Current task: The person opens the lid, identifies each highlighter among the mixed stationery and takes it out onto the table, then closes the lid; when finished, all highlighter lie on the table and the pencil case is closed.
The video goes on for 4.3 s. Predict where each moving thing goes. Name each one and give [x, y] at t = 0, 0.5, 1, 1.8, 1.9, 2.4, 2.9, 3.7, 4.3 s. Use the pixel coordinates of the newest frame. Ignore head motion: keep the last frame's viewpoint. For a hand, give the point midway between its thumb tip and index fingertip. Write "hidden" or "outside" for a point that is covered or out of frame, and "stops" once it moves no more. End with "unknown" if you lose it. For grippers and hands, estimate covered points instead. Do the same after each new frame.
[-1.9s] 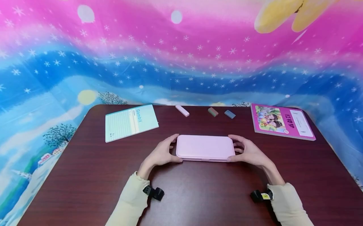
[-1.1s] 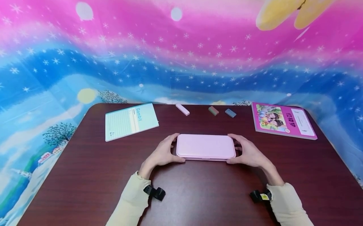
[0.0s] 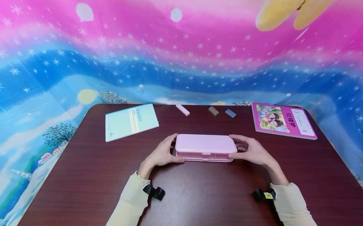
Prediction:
pink pencil case: [205, 148] [205, 148] [205, 148] [205, 147] [205, 147] [205, 143] [204, 140] stops
right hand: [226, 145] [228, 146] [230, 143] [230, 137] [230, 136] [229, 131] [227, 130] [226, 130] [224, 133]

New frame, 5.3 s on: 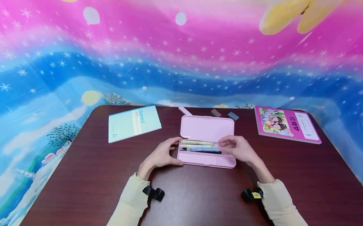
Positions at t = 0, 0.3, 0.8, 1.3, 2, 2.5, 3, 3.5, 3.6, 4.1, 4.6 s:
light blue highlighter: [203, 150] [203, 150] [203, 150] [203, 150] [202, 149] [204, 148] [214, 143] [229, 135] [232, 136] [251, 137] [252, 140]
right hand: [216, 146] [214, 148] [214, 151] [214, 150] [214, 149] [216, 147] [225, 139] [241, 133] [244, 133] [268, 135] [266, 137]

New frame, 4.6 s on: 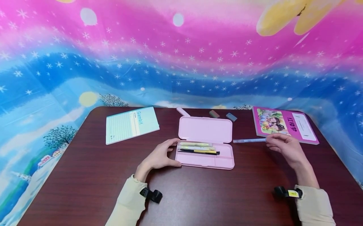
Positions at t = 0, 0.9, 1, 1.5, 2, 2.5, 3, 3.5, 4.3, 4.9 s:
right hand: [264, 138] [262, 141] [261, 141] [260, 143] [260, 142] [262, 137] [234, 129] [214, 136] [206, 144] [206, 149]

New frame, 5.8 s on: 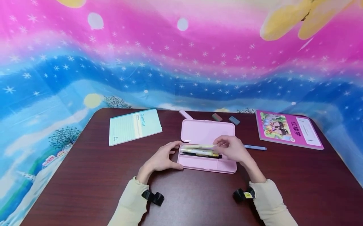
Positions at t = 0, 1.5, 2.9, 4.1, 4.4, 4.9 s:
pale yellow highlighter: [200, 146] [221, 139] [252, 149] [249, 151] [249, 151] [253, 152]
right hand: [210, 146] [235, 139] [265, 151] [263, 151] [264, 151] [265, 148]

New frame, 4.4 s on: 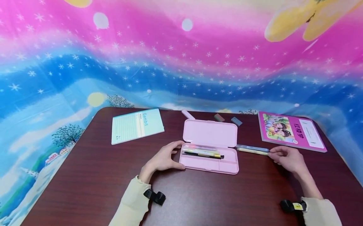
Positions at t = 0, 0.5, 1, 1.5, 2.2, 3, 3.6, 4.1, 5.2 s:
pale green highlighter: [201, 151] [201, 151] [201, 151] [201, 151] [200, 152] [200, 152] [204, 148] [215, 146] [255, 153]
right hand: [267, 152] [268, 149] [237, 145] [211, 149] [207, 155] [208, 155] [215, 148] [227, 146] [268, 155]

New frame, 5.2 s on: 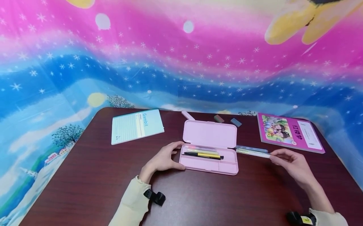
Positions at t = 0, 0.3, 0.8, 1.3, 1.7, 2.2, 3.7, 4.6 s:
right hand: [267, 156] [268, 160] [268, 161] [269, 160] [269, 160] [260, 148] [216, 156] [216, 155]

